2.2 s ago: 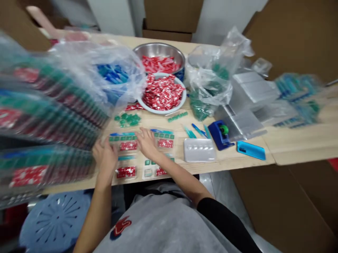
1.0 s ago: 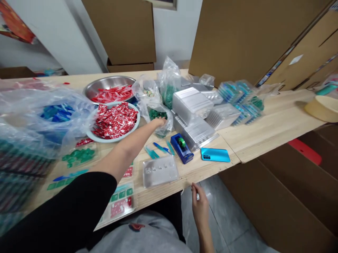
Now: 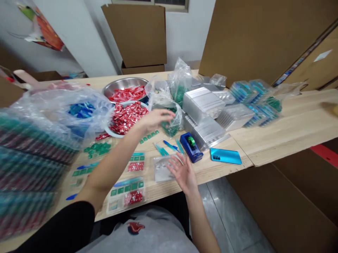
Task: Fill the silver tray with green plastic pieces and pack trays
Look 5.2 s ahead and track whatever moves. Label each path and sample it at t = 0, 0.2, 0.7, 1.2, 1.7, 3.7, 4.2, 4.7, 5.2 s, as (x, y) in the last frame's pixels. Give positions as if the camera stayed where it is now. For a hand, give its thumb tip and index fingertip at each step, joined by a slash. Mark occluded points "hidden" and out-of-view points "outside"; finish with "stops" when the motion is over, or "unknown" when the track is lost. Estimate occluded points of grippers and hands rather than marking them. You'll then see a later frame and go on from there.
handful of green plastic pieces: hidden hidden hidden (174, 169) (191, 204) (171, 175) (168, 175) (169, 176) (169, 182)
left hand: (173, 120)/(174, 120) (178, 158)/(184, 158) (173, 163)/(178, 160) (170, 168)/(172, 161) (178, 207)/(179, 198) (162, 171)/(163, 169) unknown
right hand: (188, 157)/(176, 156) (174, 150)/(162, 154) (170, 149)/(167, 155) (174, 164)/(171, 162) (184, 205)/(179, 193) (167, 173)/(167, 170) (164, 175)/(164, 173) (165, 174)/(164, 175) (164, 182)/(162, 185)

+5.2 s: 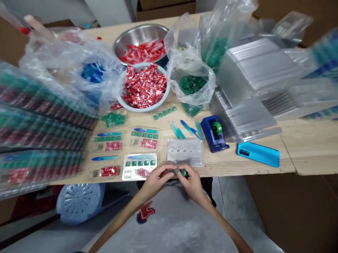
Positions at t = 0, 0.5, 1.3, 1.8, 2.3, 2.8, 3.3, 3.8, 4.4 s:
handful of green plastic pieces: (182, 172) (184, 165) (181, 172) (197, 163) (188, 168) (189, 164) (208, 156) (202, 158) (192, 155)
green plastic square piece: hidden hidden hidden (174, 156) (176, 164) (170, 166) (163, 168) (170, 148) hidden
left hand: (174, 171)/(176, 169) (176, 165)/(175, 161) (174, 177)/(174, 173) (173, 160)/(173, 153) (175, 166)/(176, 159) (176, 165)/(178, 165) (147, 168)/(158, 162) (170, 150)/(171, 147) (176, 154)/(178, 147)
right hand: (177, 170)/(174, 172) (178, 163)/(175, 162) (172, 174)/(177, 176) (189, 158)/(186, 156) (180, 162)/(174, 162) (188, 155)/(182, 155) (201, 147)/(200, 149) (193, 152)/(194, 155) (194, 144)/(187, 146)

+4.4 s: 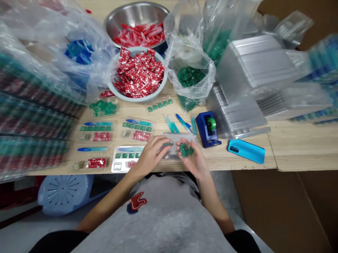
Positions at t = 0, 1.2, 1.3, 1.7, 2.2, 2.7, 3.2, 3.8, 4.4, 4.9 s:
handful of green plastic pieces: (186, 150) (191, 153) (198, 152) (186, 152) (181, 152) (178, 155) (172, 153) (176, 148) (201, 155) (200, 154)
green plastic square piece: hidden hidden hidden (160, 135) (170, 147) (171, 149) (164, 150) (152, 145) (173, 141) (175, 145)
left hand: (170, 148)/(173, 141) (169, 149)/(172, 149) (164, 145)/(165, 144) (157, 137)/(163, 128) (170, 148)/(170, 143) (170, 151)/(170, 146) (162, 150)/(165, 149) (147, 143)/(152, 144) (173, 145)/(176, 141) (173, 145)/(177, 143)
right hand: (189, 139)/(182, 141) (183, 148)/(181, 146) (189, 146)/(187, 144) (186, 141)/(182, 146) (174, 147)/(170, 143) (169, 152)/(168, 149) (163, 150)/(165, 152) (169, 141)/(168, 142) (196, 147)/(194, 147) (194, 146)/(190, 147)

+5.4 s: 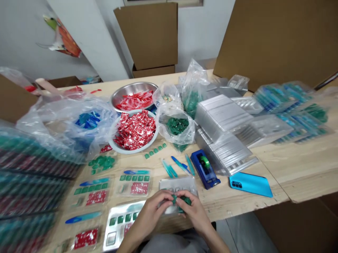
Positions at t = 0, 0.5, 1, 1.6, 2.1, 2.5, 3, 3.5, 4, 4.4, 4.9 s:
handful of green plastic pieces: (183, 203) (180, 205) (180, 203) (178, 193) (174, 194) (180, 204) (198, 202) (187, 196) (182, 199) (183, 198) (187, 202)
green plastic square piece: (174, 199) (172, 202) (171, 201) (168, 194) (165, 190) (170, 201) (170, 191) stops
left hand: (172, 202)/(174, 203) (171, 204)/(170, 199) (170, 203)/(170, 200) (169, 194)/(169, 198) (162, 185)/(163, 175) (169, 206)/(172, 201) (171, 195)/(172, 190) (172, 194)/(174, 188) (174, 199)/(177, 195) (170, 201)/(176, 191) (171, 208)/(173, 205)
right hand: (176, 198)/(174, 197) (171, 202)/(168, 197) (171, 199)/(169, 198) (170, 188)/(170, 197) (169, 188)/(168, 198) (174, 196)/(174, 204) (189, 194)/(188, 198) (187, 187)/(183, 188) (180, 189)/(177, 189) (177, 197)/(175, 193) (176, 206)/(176, 198)

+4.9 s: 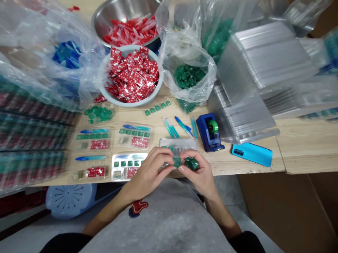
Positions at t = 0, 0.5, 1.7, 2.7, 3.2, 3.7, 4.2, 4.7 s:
handful of green plastic pieces: (191, 164) (190, 167) (186, 164) (188, 172) (181, 171) stops
left hand: (172, 165)/(174, 164) (177, 167)/(173, 167) (172, 160)/(175, 153) (100, 107)/(94, 116) (164, 175)/(172, 176) (157, 166)/(162, 165) (167, 171)/(174, 168) (172, 177)/(177, 174)
right hand: (177, 165)/(179, 158) (176, 173)/(181, 164) (176, 162)/(175, 156) (191, 172)/(178, 158) (172, 174)/(173, 154) (172, 171)/(173, 158) (171, 172)/(169, 159) (174, 173)/(171, 165)

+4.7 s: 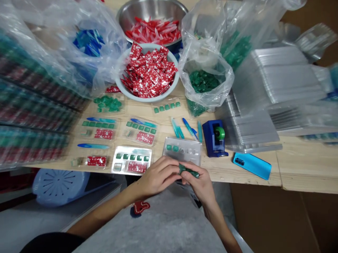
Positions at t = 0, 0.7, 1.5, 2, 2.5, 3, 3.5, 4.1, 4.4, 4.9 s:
handful of green plastic pieces: (189, 171) (189, 187) (189, 179) (190, 156) (189, 154) (185, 162) (198, 168) (197, 161) (195, 161) (194, 163)
green plastic square piece: hidden (176, 171) (177, 164) (182, 149) (182, 149) (182, 149) (183, 149) hidden hidden hidden
left hand: (179, 175)/(184, 173) (172, 172)/(172, 173) (174, 159)/(175, 163) (154, 141)/(156, 142) (170, 152)/(174, 150) (176, 158)/(184, 152) (178, 161)/(178, 159) (149, 127)/(144, 126) (119, 100)/(118, 99) (182, 160)/(186, 159)
right hand: (180, 172)/(178, 164) (179, 180)/(175, 172) (182, 172)/(178, 161) (183, 151)/(179, 147) (196, 143)/(181, 142) (197, 150)/(179, 145) (183, 164)/(182, 158) (206, 149)/(188, 144) (203, 149)/(187, 144) (206, 150)/(187, 141)

